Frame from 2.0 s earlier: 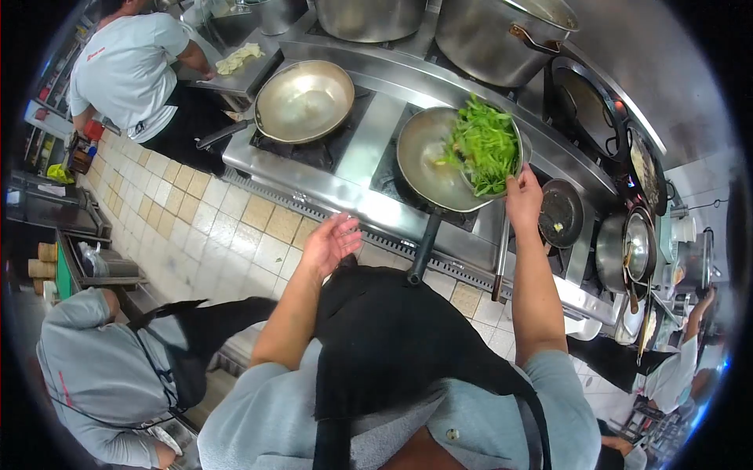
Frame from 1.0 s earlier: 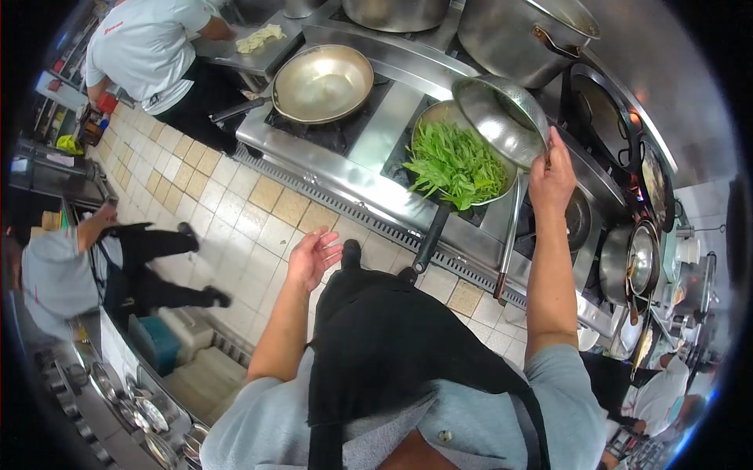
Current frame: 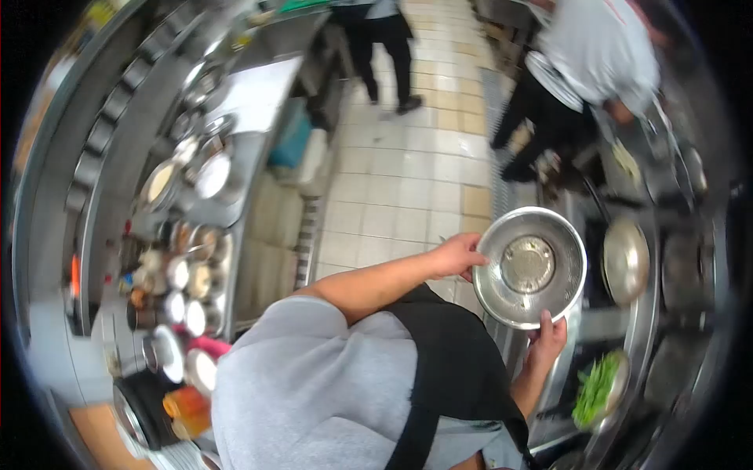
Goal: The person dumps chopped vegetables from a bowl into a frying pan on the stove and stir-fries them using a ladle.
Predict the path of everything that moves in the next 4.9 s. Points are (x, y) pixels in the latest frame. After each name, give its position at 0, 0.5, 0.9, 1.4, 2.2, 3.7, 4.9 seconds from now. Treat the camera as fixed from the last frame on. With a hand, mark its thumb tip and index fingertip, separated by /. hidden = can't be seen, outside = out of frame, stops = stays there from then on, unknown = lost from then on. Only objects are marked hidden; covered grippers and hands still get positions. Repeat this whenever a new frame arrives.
steel mixing bowl: (529, 267) (370, 130) (241, 88) hidden hidden hidden hidden
long steel ladle: (565, 442) (565, 442) (565, 442) (565, 442) (565, 442) (586, 450) (667, 405)
left hand: (488, 258)/(489, 249) (349, 160)/(348, 159) (242, 111)/(246, 111) (213, 79)/(220, 78) (454, 266)/(456, 265) (567, 395)/(559, 398) (472, 259)/(467, 259)
right hand: (545, 311)/(546, 310) (498, 258)/(501, 266) (513, 192)/(513, 196) (442, 282)/(443, 292) (423, 397)/(420, 397) (534, 460)/(545, 457) (620, 433)/(628, 430)

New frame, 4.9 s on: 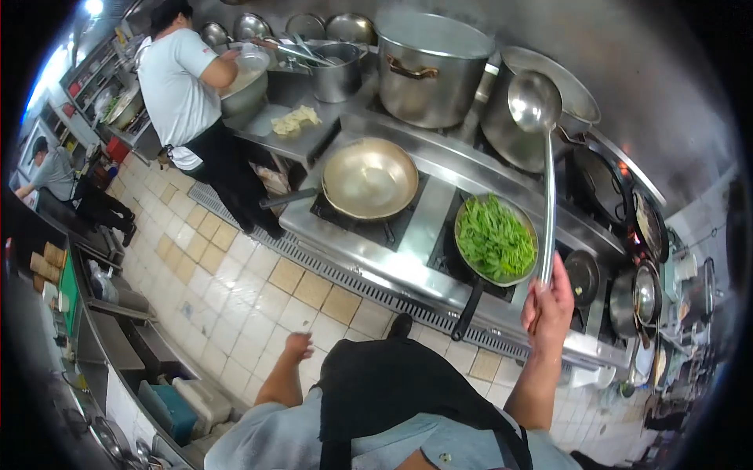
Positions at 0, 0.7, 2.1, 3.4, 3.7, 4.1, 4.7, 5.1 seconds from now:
chopped leafy greens: (495, 239) (495, 239) (495, 239) (509, 214) (490, 232) (483, 245) (489, 242) (510, 214)
long steel ladle: (549, 188) (465, 55) (533, 260) (512, 297) (530, 283) (514, 297) (522, 328) (516, 300)
left hand: (310, 333)/(310, 335) (295, 377)/(297, 380) (341, 325)/(341, 325) (470, 307)/(463, 306) (468, 296)/(463, 297) (466, 296)/(463, 298) (472, 301)/(466, 300) (466, 312)/(459, 310)
right hand: (539, 282)/(551, 254) (477, 75)/(477, 73) (522, 305)/(528, 287) (501, 383)/(516, 357) (512, 357)/(530, 332) (498, 375)/(513, 352) (528, 406)/(539, 378) (502, 384)/(516, 359)

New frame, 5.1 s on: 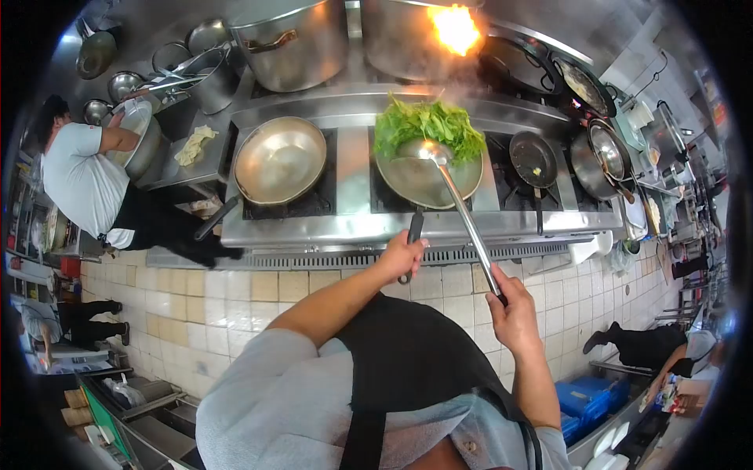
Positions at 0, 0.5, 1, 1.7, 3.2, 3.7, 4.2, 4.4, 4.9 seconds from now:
chopped leafy greens: (428, 127) (421, 160) (421, 160) (421, 160) (421, 160) (421, 160) (421, 165) (416, 165) (414, 166)
long steel ladle: (461, 208) (455, 214) (448, 193) (437, 197) (455, 205) (455, 205) (456, 201) (473, 214) (479, 217)
left hand: (427, 240)/(419, 241) (395, 227)/(403, 240) (359, 207)/(357, 206) (365, 169)/(365, 167) (361, 275)/(361, 278) (347, 292)/(347, 293) (417, 226)/(417, 232) stops
right hand: (493, 297)/(495, 267) (479, 291)/(480, 263) (470, 268)/(474, 240) (457, 295)/(465, 264) (478, 160)/(475, 152) (476, 147)/(478, 140) (469, 262)/(476, 235) (476, 286)/(486, 258) (516, 287)/(516, 252)

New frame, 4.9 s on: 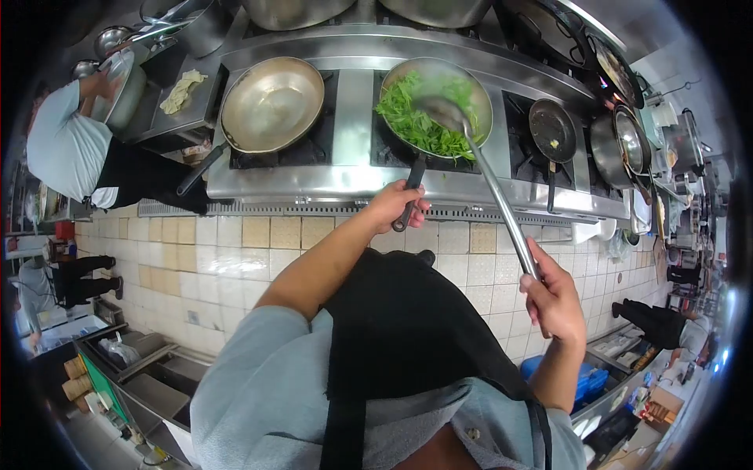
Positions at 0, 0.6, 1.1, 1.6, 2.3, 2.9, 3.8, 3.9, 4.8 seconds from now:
chopped leafy greens: (424, 119) (438, 87) (428, 106) (429, 117) (443, 83) (430, 120) (432, 124) (429, 127) (443, 79)
steel frying pan with black handle: (435, 108) (441, 90) (432, 106) (432, 106) (444, 110) (437, 113) (436, 113) (437, 113) (442, 125)
long steel ladle: (494, 190) (482, 171) (496, 147) (483, 178) (488, 165) (476, 160) (490, 157) (480, 163) (491, 173)
left hand: (423, 188)/(423, 190) (450, 183)/(440, 186) (440, 188)/(431, 190) (435, 186)/(430, 190) (453, 207)/(443, 209) (441, 193)/(434, 198) (437, 193)/(431, 198) (437, 192)/(432, 197) (446, 222)/(437, 224)
right hand: (524, 278)/(530, 237) (510, 250)/(514, 214) (512, 221)/(521, 189) (511, 261)/(516, 225) (515, 245)/(518, 211) (496, 229)/(499, 198) (504, 233)/(511, 203) (495, 226)/(500, 197) (522, 257)/(526, 222)

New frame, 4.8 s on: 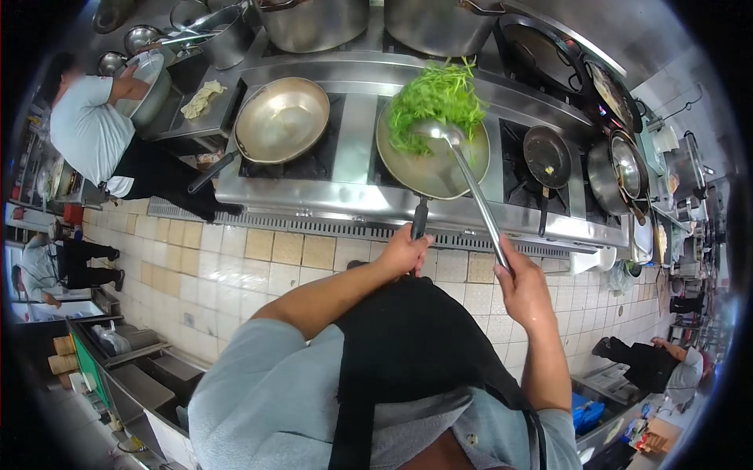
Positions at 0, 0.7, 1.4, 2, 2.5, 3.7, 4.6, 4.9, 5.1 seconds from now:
chopped leafy greens: (435, 103) (425, 128) (424, 135) (425, 134) (428, 132) (426, 138) stops
steel frying pan with black handle: (433, 147) (428, 124) (429, 132) stops
long steel ladle: (474, 190) (480, 207) (466, 180) (453, 191) (488, 211) (480, 177) (508, 196) (528, 186) (506, 197)
left hand: (432, 238)/(424, 240) (433, 206)/(423, 211) (429, 208)/(423, 213) (419, 205)/(423, 217) (434, 210)/(425, 213) (406, 194)/(423, 212) (418, 227)/(415, 223) stops
right hand: (500, 270)/(505, 236) (510, 273)/(511, 242) (490, 229)/(479, 217) (470, 256)/(476, 224) (530, 278)/(527, 248) (494, 237)/(501, 209) (527, 273)/(532, 238) (548, 274)/(547, 238) (523, 274)/(528, 242)

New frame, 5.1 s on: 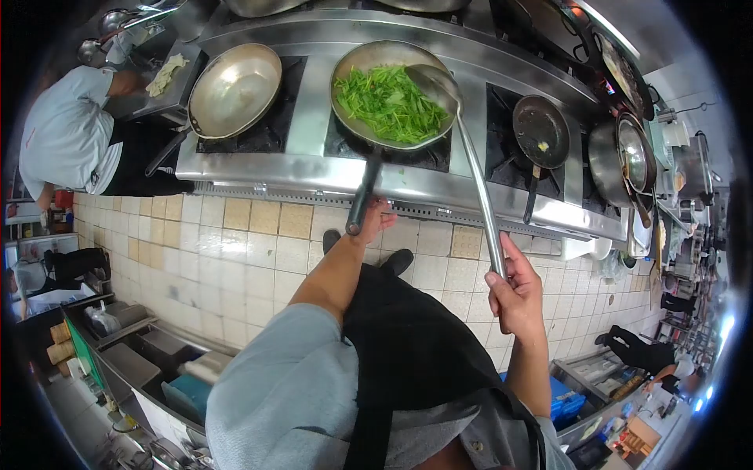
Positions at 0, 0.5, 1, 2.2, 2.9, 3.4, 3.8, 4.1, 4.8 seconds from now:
long steel ladle: (478, 179) (485, 152) (609, 135) (595, 91) (593, 122) (465, 129) (400, 142) (449, 149) (457, 196)
left hand: (386, 200)/(387, 199) (303, 256)/(307, 234) (267, 245)/(265, 243) (316, 284)/(314, 282) (305, 275)/(304, 276) (281, 264)/(280, 263) (297, 241)/(298, 237) (339, 199)/(347, 198) (399, 190)/(389, 195)
right hand: (490, 278)/(503, 238) (488, 260)/(499, 220) (598, 183)/(599, 164) (597, 124)/(593, 111) (606, 178)/(597, 153) (467, 196)/(479, 163) (432, 229)/(431, 189) (465, 236)/(474, 199) (516, 279)/(510, 237)

